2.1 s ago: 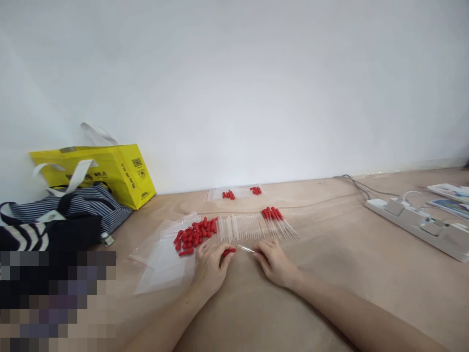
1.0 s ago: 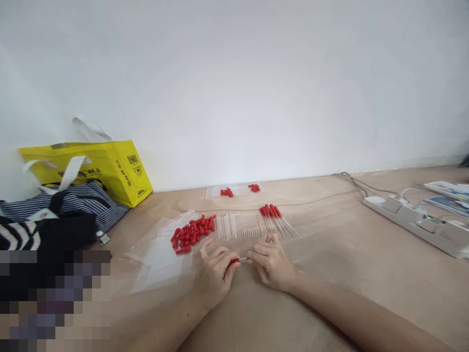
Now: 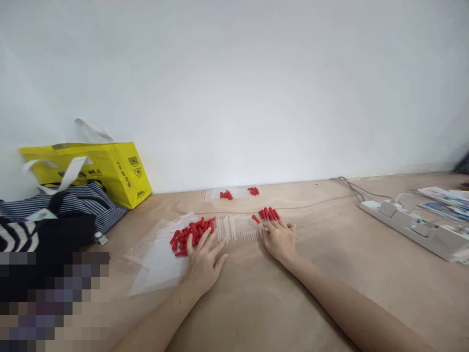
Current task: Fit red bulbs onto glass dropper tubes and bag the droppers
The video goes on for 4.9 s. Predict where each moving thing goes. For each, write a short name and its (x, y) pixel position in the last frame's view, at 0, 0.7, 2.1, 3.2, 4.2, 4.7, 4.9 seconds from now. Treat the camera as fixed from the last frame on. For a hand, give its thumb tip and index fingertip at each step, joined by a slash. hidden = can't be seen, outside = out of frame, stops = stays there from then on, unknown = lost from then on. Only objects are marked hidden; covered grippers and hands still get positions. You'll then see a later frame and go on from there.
left hand: (223, 253)/(227, 242) (211, 242)/(211, 238) (227, 260)/(226, 260) (229, 253)/(236, 253) (235, 262)/(240, 267) (236, 261)/(240, 263) (233, 258)/(235, 262)
right hand: (265, 228)/(264, 230) (261, 222)/(262, 226) (252, 262)/(255, 254) (255, 255)/(245, 252) (254, 263)/(247, 262) (248, 260)/(245, 262) (248, 259)/(244, 258)

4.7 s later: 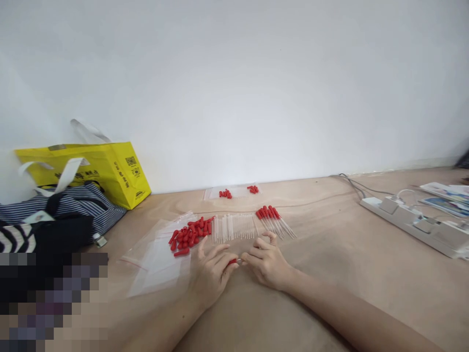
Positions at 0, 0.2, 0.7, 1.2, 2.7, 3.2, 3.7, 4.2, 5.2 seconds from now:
red rubber bulb: (232, 262) (230, 261) (256, 217) stops
glass dropper tube: (243, 261) (242, 259) (261, 227) hidden (264, 228) stops
red rubber bulb: hidden hidden hidden hidden (229, 262) (232, 256) (232, 252) (232, 255) (239, 265)
left hand: (234, 261)/(239, 263) (232, 258)/(234, 262) (208, 242)/(208, 234) (206, 233)/(206, 229) (231, 263)/(235, 259) (232, 258)/(236, 259) (231, 255)/(236, 254) (232, 256)/(238, 256) (236, 264)/(244, 269)
right hand: (247, 260)/(245, 262) (248, 259)/(243, 258) (262, 224)/(262, 228) (256, 224)/(259, 227) (257, 262)/(260, 252) (256, 248)/(256, 253) (253, 253)/(249, 256) (250, 261)/(246, 260) (259, 258)/(249, 262)

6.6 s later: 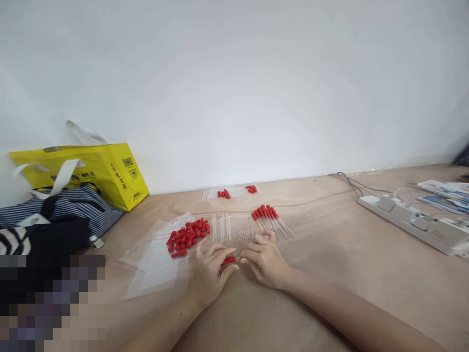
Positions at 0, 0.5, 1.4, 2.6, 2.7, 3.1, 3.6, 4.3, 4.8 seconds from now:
red rubber bulb: (229, 260) (235, 262) (254, 216) stops
glass dropper tube: (241, 259) (245, 261) hidden hidden hidden (262, 229) stops
red rubber bulb: hidden hidden hidden hidden hidden (212, 233) (225, 267) (227, 258) (228, 265)
glass dropper tube: hidden hidden hidden (254, 228) (258, 236) (253, 247) (252, 248) (243, 257) (243, 263)
left hand: (236, 262)/(237, 256) (233, 261)/(237, 265) (218, 251)/(220, 247) (203, 232)/(210, 229) (204, 233)/(210, 230) (214, 234)/(216, 235) (228, 269)/(232, 260) (229, 258)/(233, 259) (232, 265)/(234, 268)
right hand: (244, 258)/(242, 261) (246, 260)/(245, 263) (260, 221)/(260, 222) (257, 234)/(261, 238) (260, 239)/(264, 244) (257, 250)/(261, 253) (258, 249)/(249, 247) (250, 262)/(243, 263) (255, 261)/(249, 267)

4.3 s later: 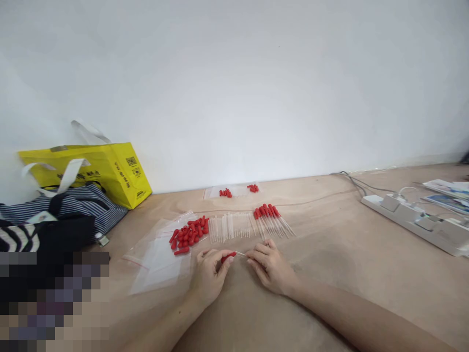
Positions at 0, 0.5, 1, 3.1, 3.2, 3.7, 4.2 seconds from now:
red rubber bulb: (229, 256) (229, 262) (231, 269) (250, 215) stops
glass dropper tube: (245, 255) (244, 260) (245, 265) (260, 228) stops
glass dropper tube: hidden hidden hidden (260, 233) (263, 240) (248, 257) (245, 255)
left hand: (231, 256)/(234, 257) (234, 263)/(235, 266) (237, 268)/(238, 271) (205, 212)/(206, 220) (207, 214)/(209, 215) (230, 266)/(232, 257) (228, 258)/(231, 258)
right hand: (251, 260)/(244, 261) (256, 259)/(251, 265) (250, 264)/(247, 269) (267, 239)/(269, 244) (269, 242)/(270, 248) (260, 254)/(260, 256) (252, 251)/(252, 255)

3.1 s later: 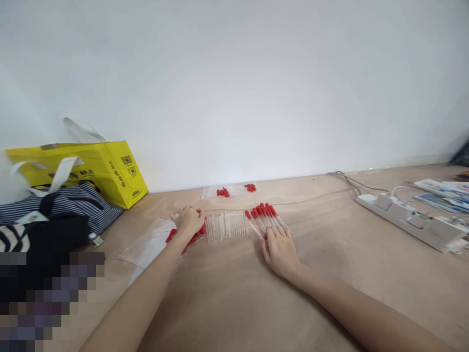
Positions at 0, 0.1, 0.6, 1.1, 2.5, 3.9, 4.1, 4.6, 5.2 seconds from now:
red rubber bulb: hidden hidden (221, 264) (223, 257) (225, 264) (251, 216) (251, 216) (248, 214) (248, 214)
glass dropper tube: (257, 233) (260, 239) (245, 256) (242, 254) (239, 262) hidden hidden hidden hidden
red rubber bulb: hidden hidden hidden hidden hidden hidden hidden (204, 220) (222, 245)
left hand: (202, 212)/(204, 219) (204, 213)/(206, 215) (227, 265)/(229, 256) (225, 258)/(228, 258) (229, 264)/(231, 268) (210, 249)/(212, 246) (206, 246)/(207, 243) (205, 221)/(202, 222) (222, 244)/(221, 247)
right hand: (264, 238)/(265, 243) (266, 242)/(267, 247) (257, 253)/(257, 255) (249, 251)/(249, 254) (246, 261)/(244, 267) (255, 222)/(257, 222) (254, 222)/(257, 222) (247, 222)/(251, 225) (249, 222)/(251, 225)

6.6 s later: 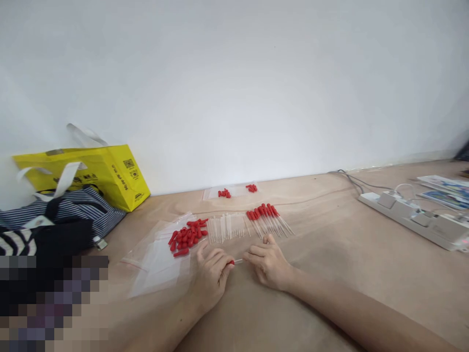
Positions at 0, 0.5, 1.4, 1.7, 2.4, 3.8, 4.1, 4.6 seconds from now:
red rubber bulb: (231, 263) (231, 266) (225, 261) (236, 230) (246, 215) stops
glass dropper tube: (241, 261) (241, 265) (238, 259) (248, 238) hidden (255, 228) stops
left hand: (231, 262)/(235, 268) (232, 265)/(235, 274) (228, 262)/(230, 264) (221, 253)/(220, 238) (203, 236)/(199, 234) (231, 261)/(235, 261) (231, 258)/(234, 258) (232, 261)/(233, 264)
right hand: (255, 262)/(246, 264) (248, 266)/(242, 268) (242, 259)/(238, 262) (249, 241)/(246, 241) (247, 221)/(251, 224) (254, 255)/(258, 254) (251, 252)/(252, 257) (248, 260)/(247, 268)

